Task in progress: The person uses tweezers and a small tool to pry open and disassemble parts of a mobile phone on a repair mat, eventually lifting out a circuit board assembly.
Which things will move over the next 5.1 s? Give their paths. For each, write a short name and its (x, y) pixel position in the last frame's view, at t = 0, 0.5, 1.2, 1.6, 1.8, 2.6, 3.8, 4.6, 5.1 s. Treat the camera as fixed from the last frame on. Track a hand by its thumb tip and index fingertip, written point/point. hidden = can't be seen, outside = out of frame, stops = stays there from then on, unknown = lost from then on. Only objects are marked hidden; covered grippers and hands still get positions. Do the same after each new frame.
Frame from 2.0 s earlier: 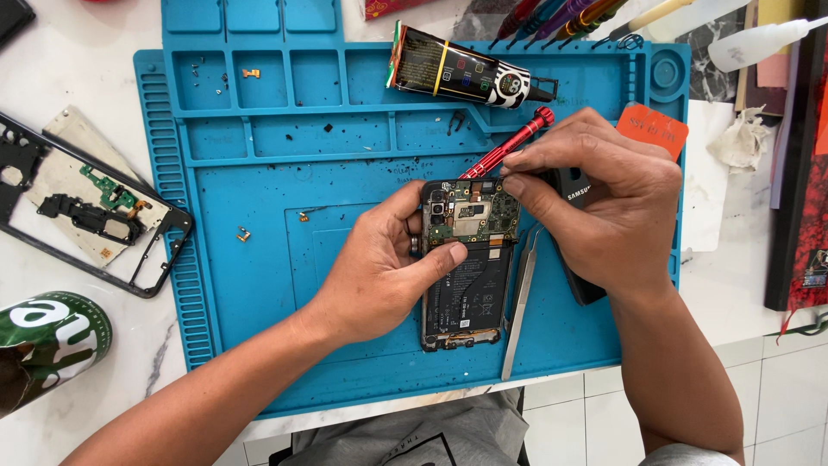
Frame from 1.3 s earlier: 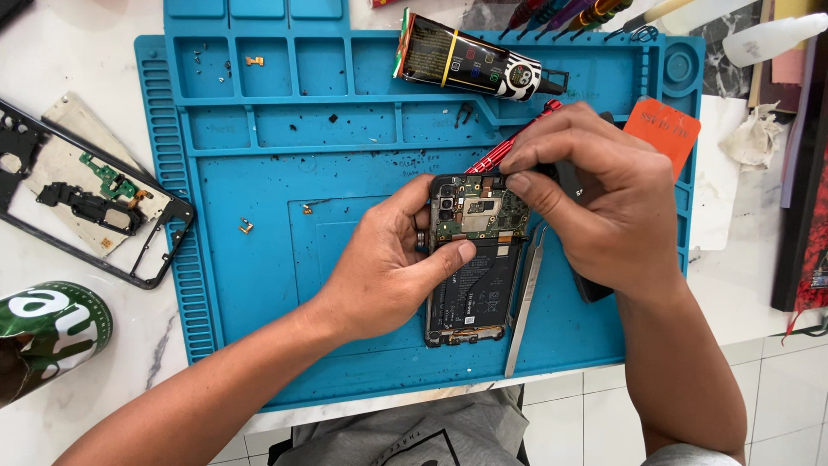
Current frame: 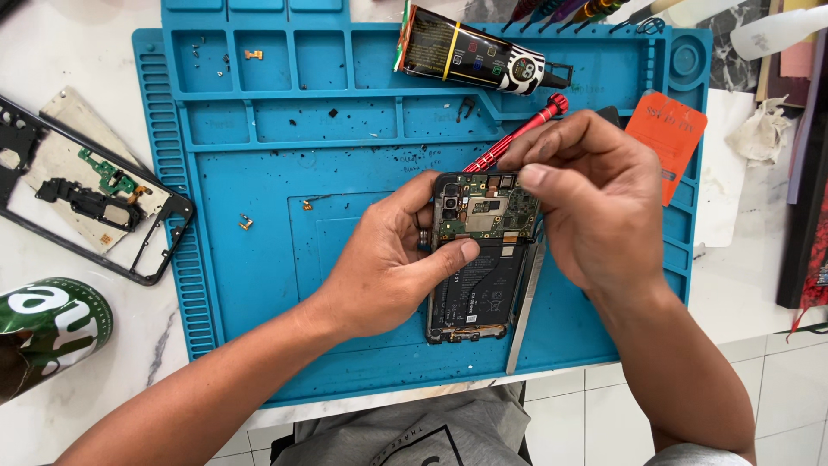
opened smartphone body: (477, 259) (476, 257) (478, 261) (477, 258) (462, 229) (497, 235) (406, 210) (375, 200) (364, 196)
green phone circuit board: (486, 207) (485, 206) (488, 210) (486, 204) (451, 170) (437, 214) (392, 303) (376, 290) (376, 283)
left hand: (478, 244)/(481, 198) (477, 243)/(482, 194) (481, 246)/(484, 199) (476, 242)/(477, 190) (449, 217)/(440, 159) (421, 231)/(435, 181) (401, 208)/(489, 219) (355, 201)/(447, 189) (347, 197)/(431, 181)
right hand: (524, 172)/(541, 163) (505, 177)/(518, 167) (509, 180)/(523, 164) (535, 165)/(541, 139) (522, 175)/(524, 139) (532, 235)/(518, 186) (594, 241)/(563, 183) (388, 347)/(399, 322) (396, 342)/(393, 333)

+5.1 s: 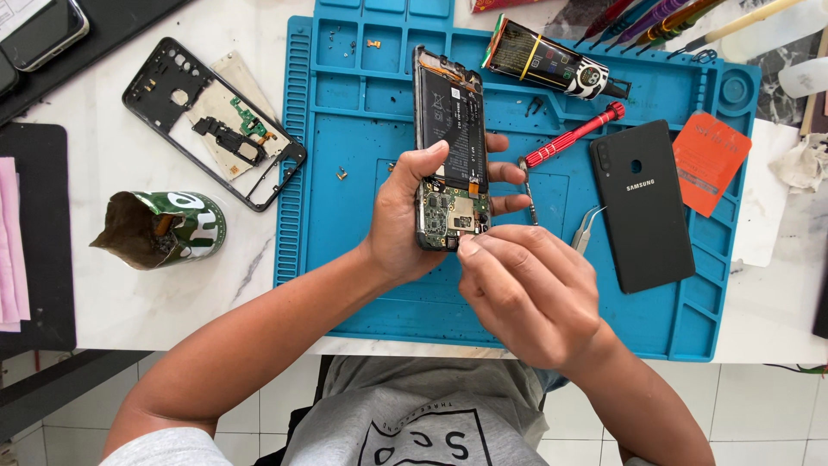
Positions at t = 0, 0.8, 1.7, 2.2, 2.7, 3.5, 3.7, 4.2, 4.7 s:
opened smartphone body: (452, 150) (450, 151) (457, 154) (461, 148) (483, 173) (489, 171) (493, 173) (493, 193) (489, 192)
green phone circuit board: (453, 215) (454, 217) (478, 210) (491, 201) (508, 217) (509, 245) (511, 252) (542, 120) (520, 127)
left hand: (441, 146)/(505, 147) (439, 144)/(501, 146) (443, 173)/(515, 144) (432, 180)/(513, 120) (466, 164)/(538, 135) (478, 162)/(547, 144) (482, 155)/(546, 147) (484, 152)/(549, 142) (493, 157)/(530, 145)
right hand: (464, 260)/(467, 247) (466, 260)/(475, 250) (507, 238)/(552, 235) (526, 228)/(569, 221) (554, 226)/(590, 208) (532, 252)/(532, 247) (545, 265)/(539, 257) (582, 123)/(601, 102) (548, 122)/(556, 91)

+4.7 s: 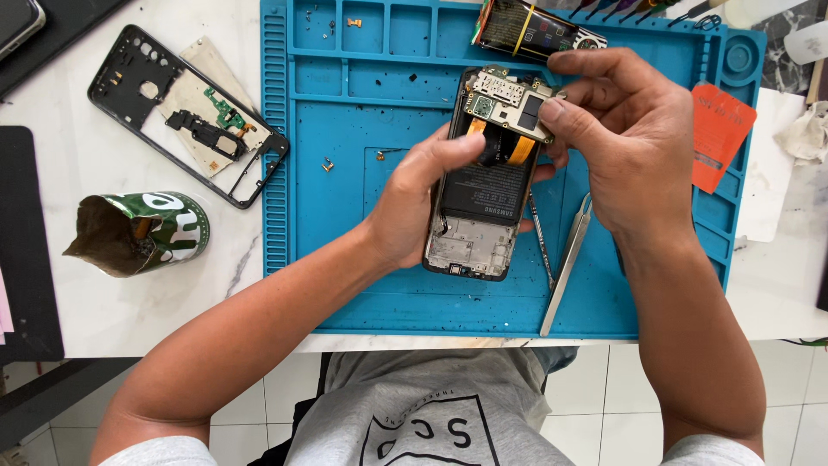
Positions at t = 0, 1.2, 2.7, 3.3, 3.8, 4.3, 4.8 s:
opened smartphone body: (484, 177) (467, 203) (420, 264) stops
green phone circuit board: (514, 106) (486, 122) (421, 192) stops
double-ended metal pry tool: (540, 236) (540, 236) (540, 236) (533, 218) (620, 225) (598, 293) (586, 304)
red precision screwdriver: (571, 113) (571, 113) (571, 113) (571, 113) (622, 102) (594, 148) (593, 145)
left hand: (486, 141)/(525, 126) (425, 135)/(510, 145) (357, 291)/(348, 222) (332, 194)/(328, 171) (338, 169)/(346, 153) (346, 174)/(343, 154) (531, 235)/(576, 203)
right hand: (544, 100)/(552, 66) (603, 127)/(604, 107) (623, 299)/(625, 289) (533, 252)/(540, 234) (605, 245)/(612, 201) (613, 303)/(568, 257) (592, 303)/(580, 253)

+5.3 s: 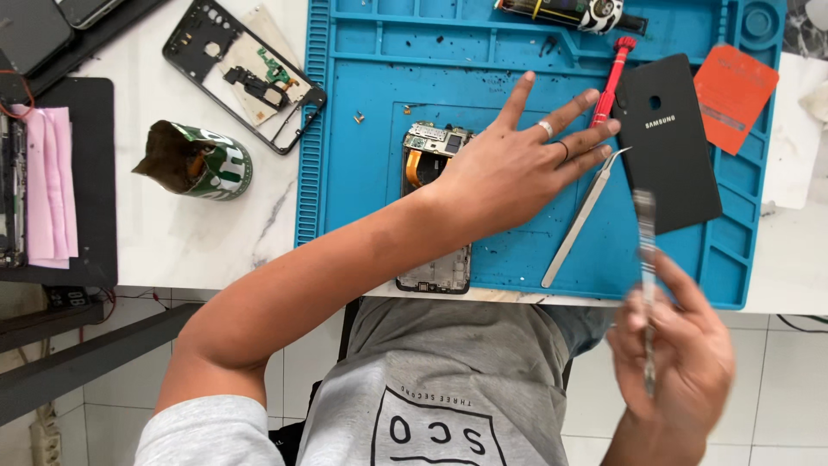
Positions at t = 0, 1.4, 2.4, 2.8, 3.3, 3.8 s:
double-ended metal pry tool: (647, 291) outside (602, 270) (567, 266) stops
red precision screwdriver: (609, 91) (597, 109) stops
left hand: (552, 170)/(615, 146) (399, 225)/(391, 184) (445, 290)/(423, 180) (447, 284)/(416, 172) stops
right hand: (660, 307)/(654, 251) outside (562, 262)/(587, 261) (532, 255)/(553, 253) stops

